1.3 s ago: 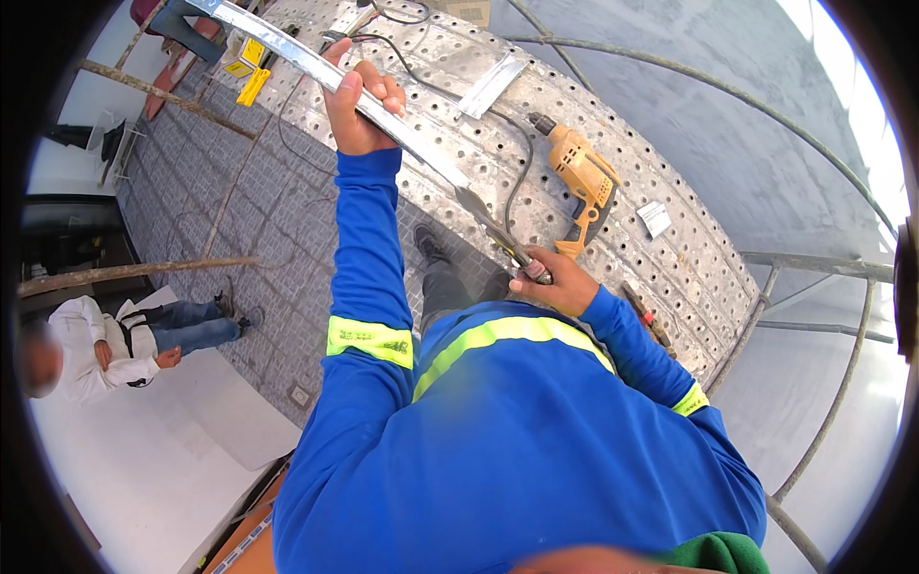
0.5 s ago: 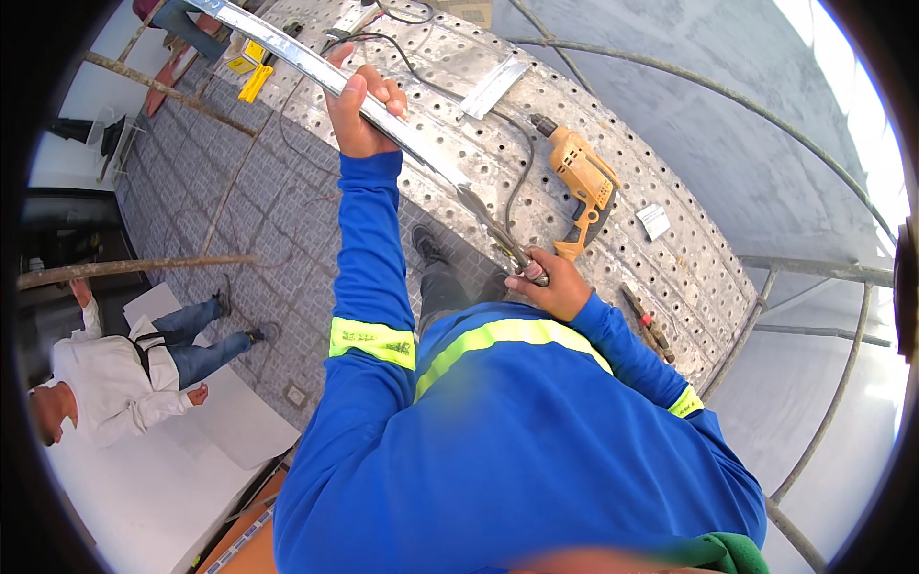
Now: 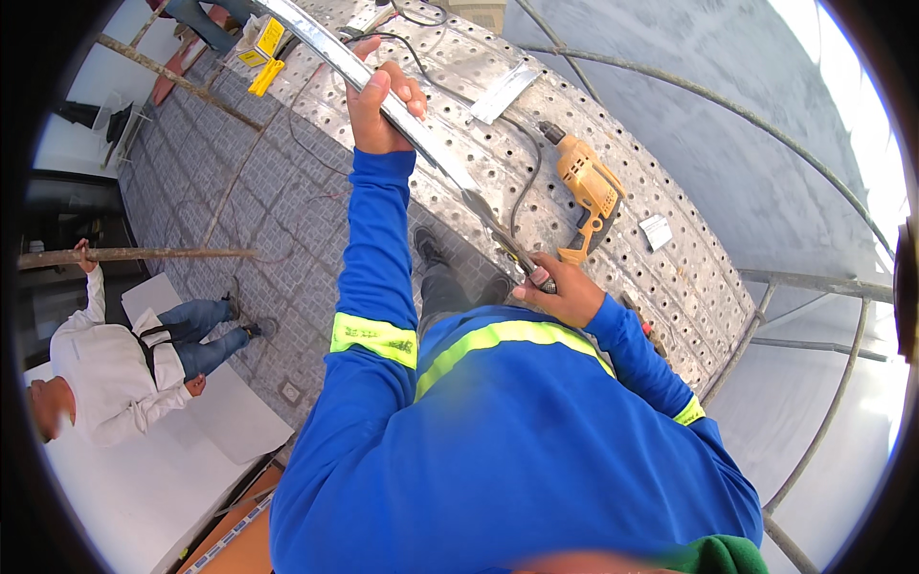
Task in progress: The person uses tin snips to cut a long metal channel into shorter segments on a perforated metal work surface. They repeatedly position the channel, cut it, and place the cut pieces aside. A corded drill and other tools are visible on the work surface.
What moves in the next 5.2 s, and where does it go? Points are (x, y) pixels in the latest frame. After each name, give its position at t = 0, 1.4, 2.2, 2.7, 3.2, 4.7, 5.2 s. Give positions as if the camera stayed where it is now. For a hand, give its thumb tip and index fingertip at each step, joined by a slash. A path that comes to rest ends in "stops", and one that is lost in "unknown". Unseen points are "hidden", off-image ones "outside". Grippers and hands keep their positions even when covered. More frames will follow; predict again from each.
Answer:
long shiny metal channel: (365, 80) (390, 81) (395, 81) (398, 73) (389, 75) (364, 72) (358, 72)
left hand: (377, 76)/(377, 38) (400, 71)/(396, 38) (402, 68)/(402, 34) (406, 64)/(402, 37) (377, 54)/(366, 49) (364, 71)/(338, 65) (367, 73)/(330, 67)

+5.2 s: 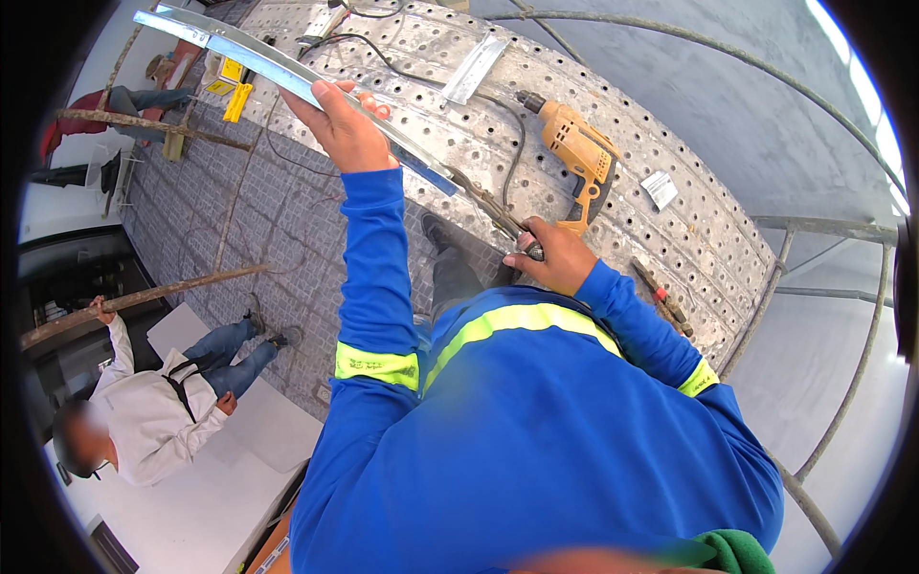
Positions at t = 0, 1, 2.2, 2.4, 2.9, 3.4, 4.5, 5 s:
long shiny metal channel: (307, 86) (296, 92) (302, 88) (302, 82) (294, 81) (298, 85) (310, 85) (334, 77)
tin snips: (497, 214) (497, 211) (496, 213) (496, 213) (496, 214) (495, 217) (516, 234) (512, 229)
left hand: (313, 86)/(282, 87) (306, 94)/(283, 96) (297, 93)/(294, 82) (308, 83)/(295, 76) (313, 87)/(293, 84) (294, 94)/(299, 80) (274, 111)/(316, 62) (292, 86)/(344, 63)
right hand: (507, 265)/(523, 241) (506, 259)/(522, 236) (503, 263)/(512, 222) (505, 263)/(514, 229) (507, 262)/(521, 235) (505, 271)/(509, 233) (535, 286)/(534, 231) (528, 278)/(532, 226)

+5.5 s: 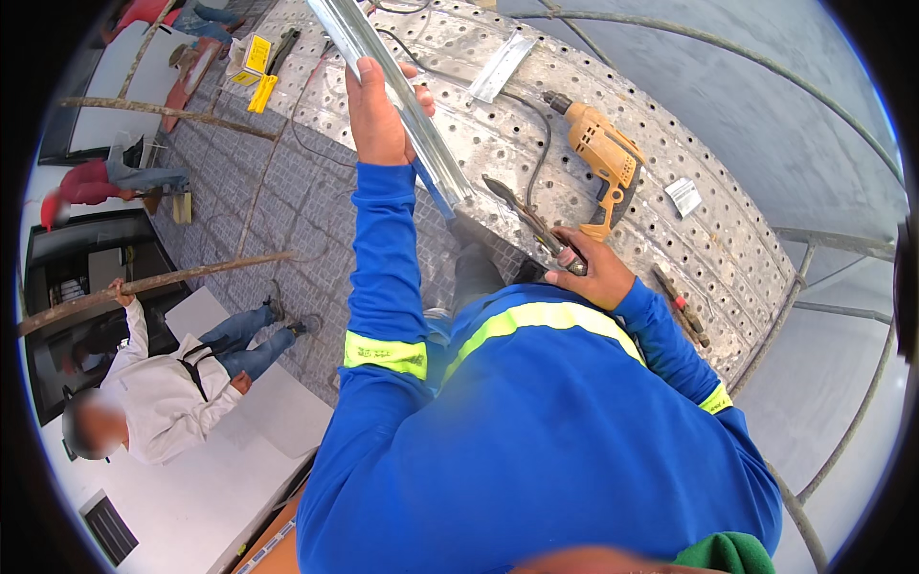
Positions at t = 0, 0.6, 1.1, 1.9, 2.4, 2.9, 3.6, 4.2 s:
long shiny metal channel: (382, 75) (393, 72) (399, 75) (404, 111) (501, 156) (548, 200) (479, 238) (461, 232)
tin snips: (536, 227) (534, 225) (544, 230) (558, 183) (642, 147) (639, 138) (591, 195) (580, 215)
left hand: (356, 61)/(377, 54) (365, 58)/(400, 54) (415, 76)/(405, 56) (419, 100)/(417, 85) (494, 141)/(531, 136) (544, 236)/(540, 227) (518, 151)/(530, 198) (507, 151)/(511, 203)
right hand: (551, 278)/(556, 231) (550, 277)/(554, 237) (557, 282)/(560, 234) (549, 238)/(555, 219) (582, 166)/(586, 151) (594, 168)/(592, 153) (578, 254)/(590, 228) (582, 269)/(593, 238)

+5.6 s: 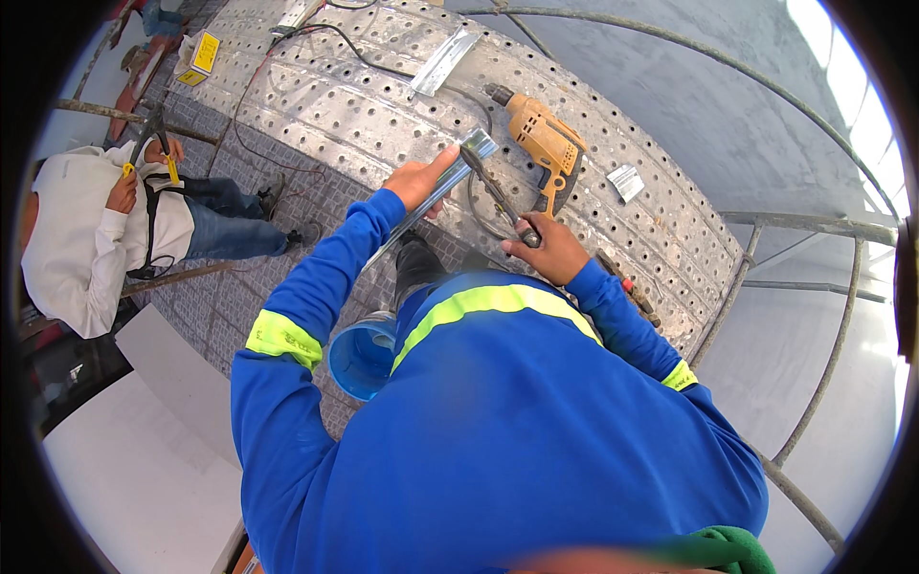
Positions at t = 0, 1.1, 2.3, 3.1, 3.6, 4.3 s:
long shiny metal channel: (406, 215) (445, 173) (447, 162) (367, 172) (377, 135) (376, 107)
tin snips: (500, 197) (505, 193) (508, 189) (550, 212) (562, 240) (548, 250)
left hand: (452, 147)/(442, 195) (463, 194)/(442, 173) (460, 181)/(439, 160) (460, 165)/(450, 142) (456, 169)/(455, 153) (447, 150)/(454, 150)
right hand: (501, 248)/(517, 222) (508, 248)/(522, 222) (508, 242)/(527, 218) (553, 265)/(559, 243) (575, 291)/(571, 260) (574, 298)/(562, 277)

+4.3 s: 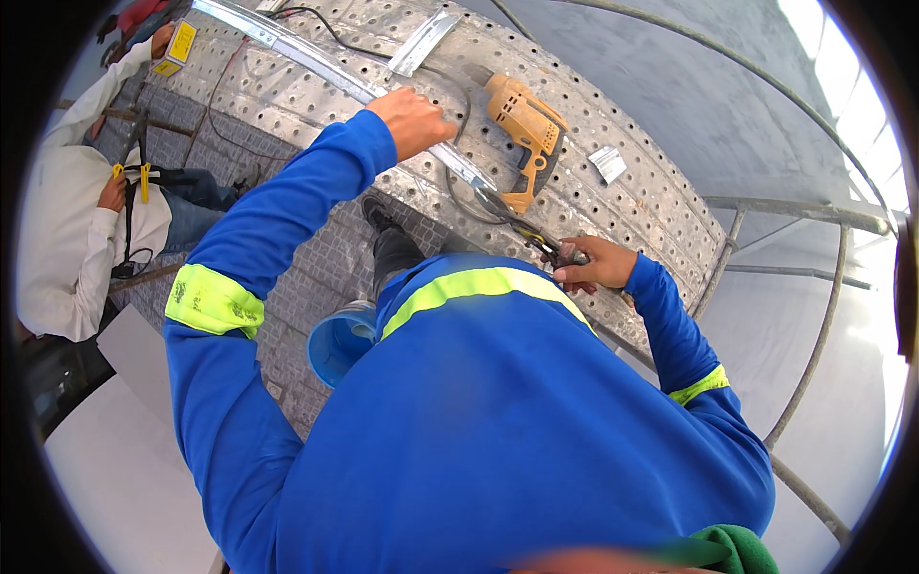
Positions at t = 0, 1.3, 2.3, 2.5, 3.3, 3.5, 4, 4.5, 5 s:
long shiny metal channel: (352, 88) (333, 96) (324, 92) (333, 90) (321, 89) (321, 88) (316, 93) (322, 93) (323, 89)
tin snips: (528, 231) (529, 220) (527, 212) (523, 213) (529, 216) (532, 214) (540, 214) (534, 213) (529, 209)
left hand: (425, 131)/(432, 130) (421, 135)/(424, 136) (423, 128)/(420, 129) (424, 129)/(420, 129) (417, 124)/(417, 123) (419, 121)/(418, 120) (407, 116)/(416, 115) (414, 119)/(418, 122) (423, 126)/(418, 129)
right hand: (557, 280)/(543, 259) (556, 263)/(554, 234) (546, 254)/(553, 228) (544, 254)/(549, 228) (550, 260)/(549, 224) (552, 261)/(550, 223) (564, 260)/(563, 224) (561, 257)/(551, 224) (556, 260)/(553, 225)

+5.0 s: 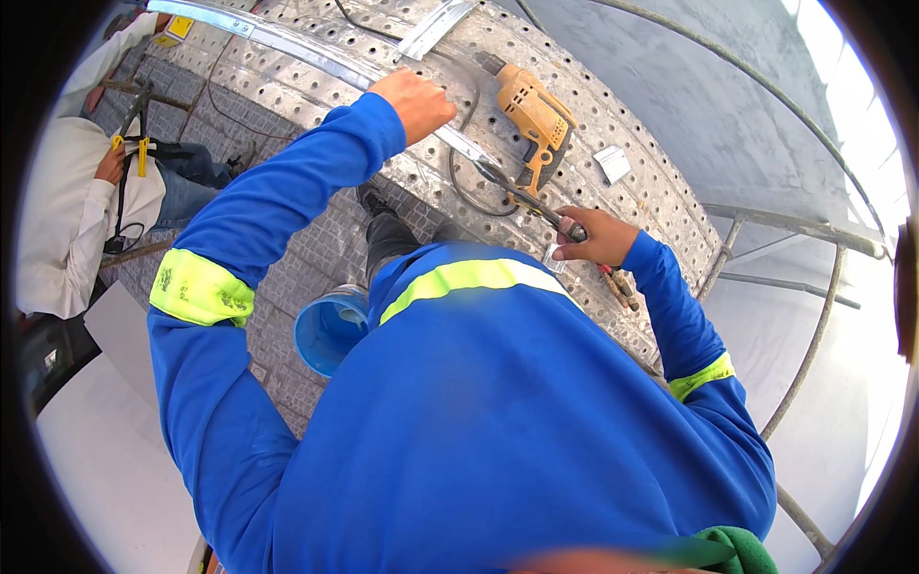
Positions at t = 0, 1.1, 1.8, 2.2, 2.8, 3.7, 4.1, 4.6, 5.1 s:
long shiny metal channel: (330, 66) (320, 76) (320, 83) (319, 76) (316, 84) (343, 138) (436, 105) (420, 89) (346, 190)
tin snips: (531, 202) (529, 204) (525, 201) (524, 200) (531, 196) (552, 183) (533, 168) (499, 137) (532, 131)
left hand: (430, 111)/(425, 114) (425, 119)/(426, 118) (418, 121)/(423, 118) (421, 120)/(421, 119) (426, 124)/(428, 121) (437, 130)/(438, 115) (471, 117)/(433, 90) (446, 101)/(408, 68) (377, 106)/(389, 114)
right hand: (556, 256)/(554, 220) (554, 248)/(554, 218) (542, 242)/(551, 222) (542, 239)/(553, 220) (547, 233)/(569, 218) (570, 226)/(567, 200) (523, 205)/(552, 161) (495, 185)/(490, 177) (527, 178)/(546, 143)

